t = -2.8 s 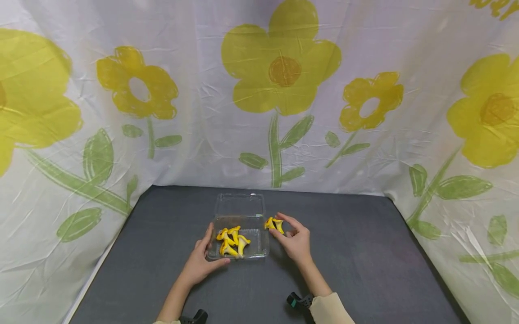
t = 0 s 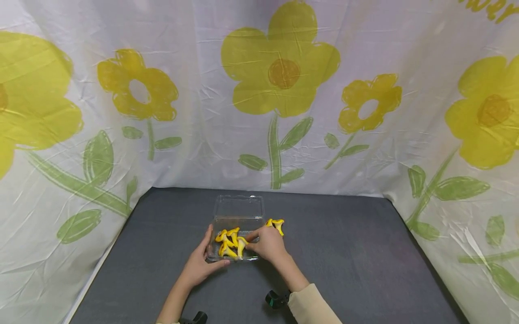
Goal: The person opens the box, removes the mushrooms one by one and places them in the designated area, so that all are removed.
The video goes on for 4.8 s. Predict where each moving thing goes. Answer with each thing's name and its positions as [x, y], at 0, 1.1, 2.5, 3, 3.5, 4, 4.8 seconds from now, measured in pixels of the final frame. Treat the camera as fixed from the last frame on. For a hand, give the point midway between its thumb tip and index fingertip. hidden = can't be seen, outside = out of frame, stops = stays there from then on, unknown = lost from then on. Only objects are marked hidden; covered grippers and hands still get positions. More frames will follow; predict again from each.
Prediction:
yellow mushroom with pale stem: [241, 245] [242, 241] [271, 226] [287, 224] [294, 224] [291, 225] [290, 226]
right hand: [241, 242] [242, 236] [271, 222] [286, 221] [292, 221] stops

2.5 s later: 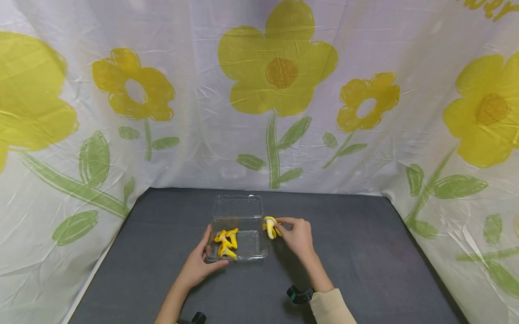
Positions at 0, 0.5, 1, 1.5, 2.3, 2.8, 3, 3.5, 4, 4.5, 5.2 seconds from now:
yellow mushroom with pale stem: [270, 226] [286, 224] stops
right hand: [269, 222] [285, 221] [291, 221] [290, 222] [289, 223] [290, 223] [291, 223] [286, 212] [263, 211] [238, 216] [232, 223]

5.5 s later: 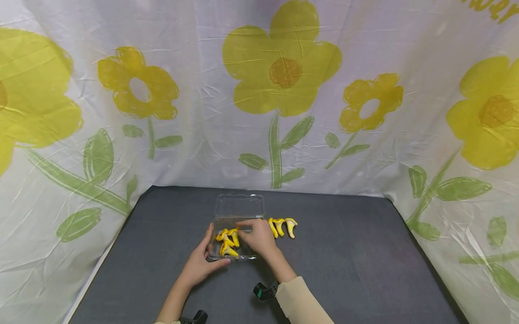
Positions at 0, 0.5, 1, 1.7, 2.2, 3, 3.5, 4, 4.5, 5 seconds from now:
yellow mushroom: [234, 236] [234, 237] [234, 237] [234, 233] [233, 227] [258, 230] [278, 228] [276, 241] stops
right hand: [232, 228] [232, 231] [232, 232] [233, 227] [233, 222] [259, 225] [279, 223] [276, 236] [273, 238] [273, 240]

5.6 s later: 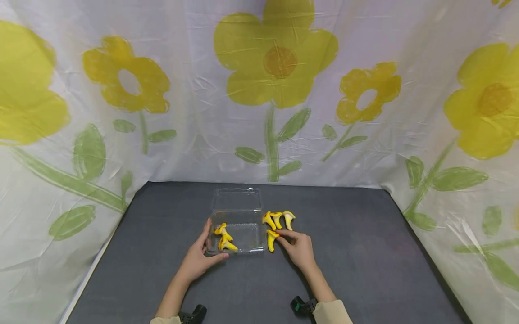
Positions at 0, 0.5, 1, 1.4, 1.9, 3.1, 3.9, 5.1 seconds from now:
right hand: [270, 234] [270, 234] [272, 234] [272, 233] [271, 225] [231, 217] [220, 222] [220, 225]

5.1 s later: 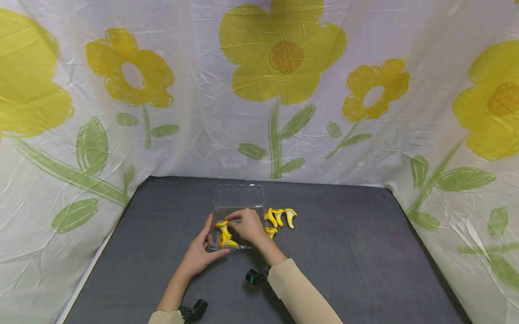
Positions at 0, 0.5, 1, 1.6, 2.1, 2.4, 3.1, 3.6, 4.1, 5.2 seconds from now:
yellow mushroom: [224, 228] [224, 225] [224, 218] [241, 221] [256, 220] [268, 219] [284, 229] [284, 234] stops
right hand: [222, 221] [222, 217] [223, 210] [240, 214] [256, 213] [267, 212] [284, 224] [284, 227] stops

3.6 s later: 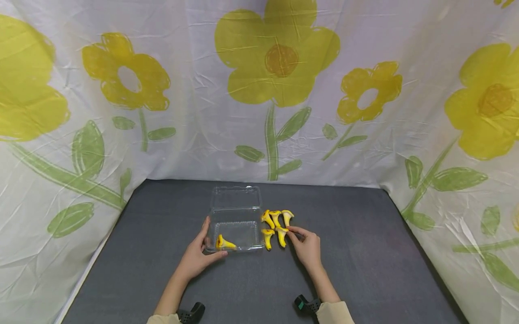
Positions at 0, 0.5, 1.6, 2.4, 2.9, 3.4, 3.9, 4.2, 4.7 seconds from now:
right hand: [282, 229] [281, 231] [282, 230] [270, 216] [254, 212] [240, 212] [230, 212] [224, 214] [218, 225]

